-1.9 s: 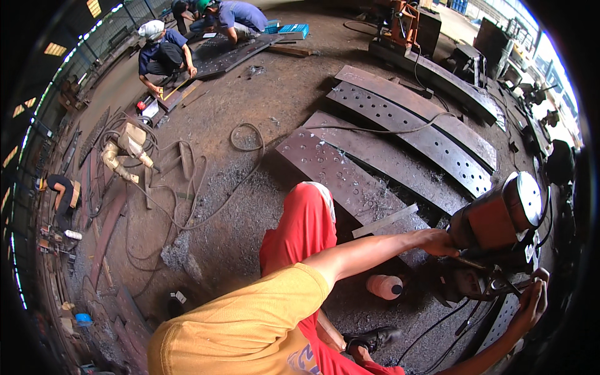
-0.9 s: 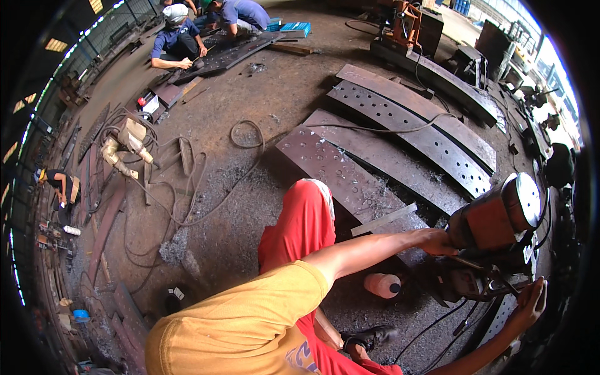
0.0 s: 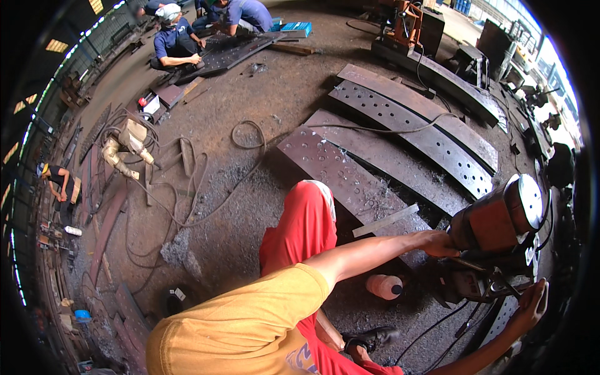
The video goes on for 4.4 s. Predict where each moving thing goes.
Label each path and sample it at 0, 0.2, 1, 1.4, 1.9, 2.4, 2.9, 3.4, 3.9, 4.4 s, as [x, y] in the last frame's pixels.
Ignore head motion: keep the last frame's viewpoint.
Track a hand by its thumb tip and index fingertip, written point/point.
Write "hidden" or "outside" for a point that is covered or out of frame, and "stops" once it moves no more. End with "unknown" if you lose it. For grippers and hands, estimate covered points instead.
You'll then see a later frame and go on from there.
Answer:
orange magnetic drill press with feed handles: [489, 239] [489, 239] [490, 244] [491, 245] [502, 265] [484, 243] [485, 245] [485, 236] [490, 226] [481, 220]
left hand: [458, 255]/[448, 253] [458, 255]/[448, 254] [455, 256]/[446, 254] [421, 215]/[420, 223] [531, 214]/[527, 216] [473, 371]/[471, 367] [411, 296]/[410, 292] [408, 294]/[403, 289] [393, 283]/[402, 279] [389, 282]/[398, 279]
right hand: [545, 282]/[533, 291] [544, 283]/[533, 291] [533, 288]/[541, 280] [547, 276]/[543, 269] [496, 347]/[490, 345] [441, 320]/[443, 317] [501, 328]/[511, 327] [498, 327]/[500, 330] [486, 330]/[483, 335] [483, 330]/[481, 335]

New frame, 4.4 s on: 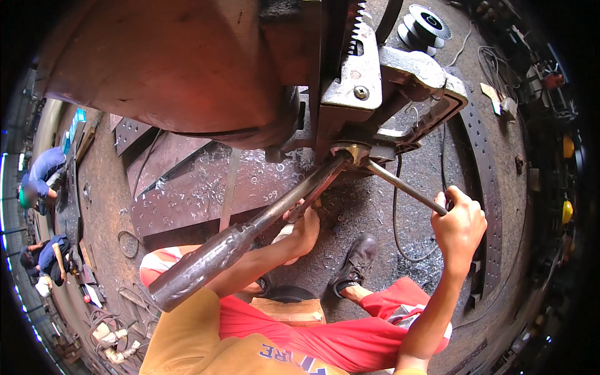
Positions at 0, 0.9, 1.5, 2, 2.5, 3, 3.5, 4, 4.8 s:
orange magnetic drill press with feed handles: [291, 84] [313, 69] [328, 89] [280, 328] outside [235, 295] [291, 240] [326, 255] [325, 359]
plastic bottle with blue cap: [288, 246] [288, 246] [288, 246] [288, 246] [291, 239] [287, 244] [288, 233] [294, 229] [292, 218]
left hand: [287, 240]/[292, 226] [296, 209]/[293, 209] [521, 246]/[520, 238] unknown
right hand: [445, 197]/[449, 201] [447, 189]/[451, 186] unknown

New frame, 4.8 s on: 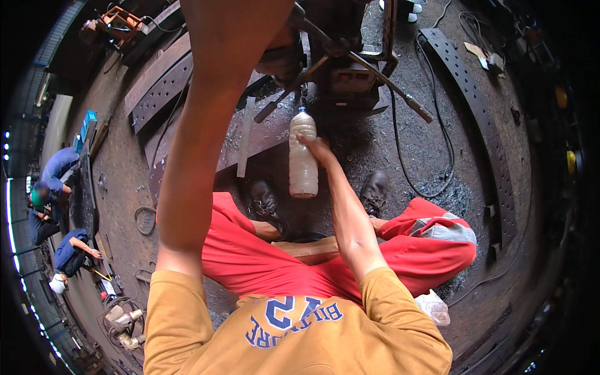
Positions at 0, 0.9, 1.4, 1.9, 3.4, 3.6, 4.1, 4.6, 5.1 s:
orange magnetic drill press with feed handles: [319, 47] [284, 40] [289, 43] [304, 41] [303, 48] stops
plastic bottle with blue cap: [303, 155] [301, 156] [298, 157] [301, 155] [305, 181] stops
left hand: outside [172, 40]/[181, 28] [186, 95]/[190, 86] [223, 108]/[224, 103] [282, 115]/[274, 116] stops
right hand: [298, 137]/[302, 140] [298, 139]/[301, 137] [297, 140]/[300, 144] [300, 139]/[303, 140] [305, 195]/[314, 166] [312, 195]/[317, 169] [330, 194]/[336, 191] [328, 194]/[333, 193] [327, 195]/[332, 194]

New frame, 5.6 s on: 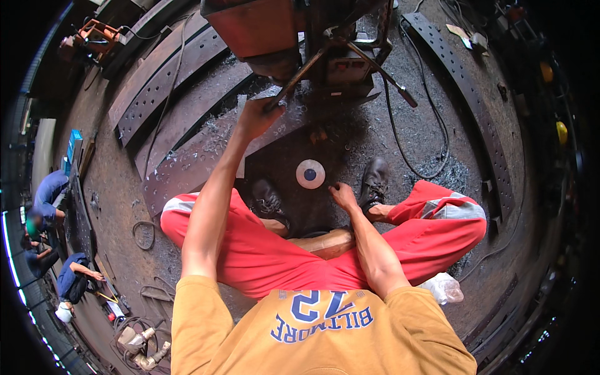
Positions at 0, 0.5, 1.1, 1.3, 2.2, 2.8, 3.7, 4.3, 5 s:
orange magnetic drill press with feed handles: [300, 41] [299, 43] [301, 41] [300, 43] [299, 34] [320, 15] [308, 24] [300, 26] [314, 27]
left hand: [283, 109]/[276, 111] [284, 109]/[276, 111] [285, 109]/[281, 108] [284, 111]/[280, 110] [282, 103]/[278, 111] [141, 67]/[153, 53] [353, 134]/[349, 130] [337, 67]/[326, 69] [389, 86]/[381, 81]
right hand: [330, 186]/[334, 186] [330, 187]/[334, 186] [341, 175]/[343, 173] [387, 116]/[388, 110] outside [480, 56]/[474, 63] [445, 55]/[454, 36] [441, 56]/[445, 56] [446, 59]/[450, 59]

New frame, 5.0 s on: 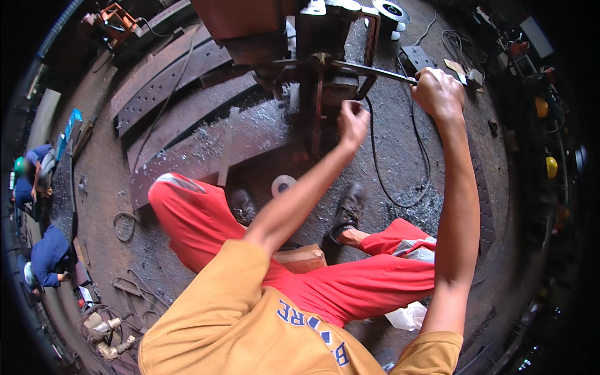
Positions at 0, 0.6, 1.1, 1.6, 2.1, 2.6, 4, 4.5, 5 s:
orange magnetic drill press with feed handles: [295, 49] [289, 48] [278, 50] [298, 26] [286, 53] [287, 67] [285, 60] [272, 56] [268, 59]
flat metal strip: [228, 145] [228, 145] [228, 145] [228, 145] [228, 145] [228, 145] [257, 152] [258, 127] [267, 156]
left hand: [364, 110]/[358, 104] outside outside outside outside outside [248, 179]/[247, 178] [254, 143]/[253, 146] [254, 180]/[252, 180]
right hand: [420, 83]/[425, 83] [396, 109]/[404, 116] [408, 65]/[411, 65] [404, 120]/[404, 129] [415, 78]/[418, 71] [420, 97]/[425, 97] [417, 94]/[421, 89] stops

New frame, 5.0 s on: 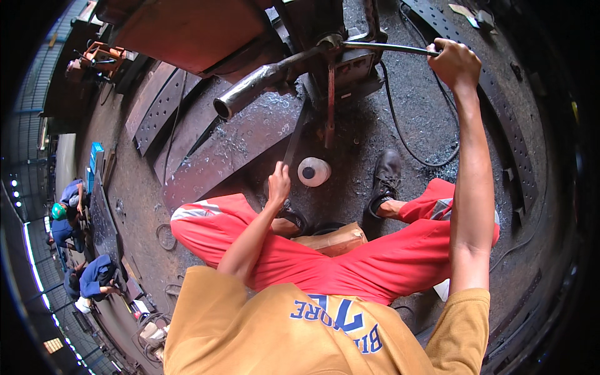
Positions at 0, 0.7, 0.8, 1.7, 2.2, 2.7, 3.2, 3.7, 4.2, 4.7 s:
orange magnetic drill press with feed handles: [267, 42] [267, 35] [268, 36] [262, 30] [280, 35] [294, 28] [266, 31] [280, 39] [294, 45] [281, 67]
flat metal strip: [294, 139] [296, 123] [281, 114] [245, 127] [295, 130] [246, 133] [207, 171] stops
left hand: [285, 165]/[284, 164] [289, 152]/[287, 153] [279, 137]/[277, 139] [253, 141]/[254, 144] [286, 156]/[285, 160] [261, 154]/[256, 160] [296, 73]/[291, 33] [257, 73]/[268, 58] outside outside
right hand: [434, 45]/[437, 43] [433, 46]/[436, 47] [433, 45]/[436, 46] [429, 44]/[431, 44] [439, 48]/[440, 49] [432, 38]/[434, 31] outside [449, 48]/[454, 27] outside outside

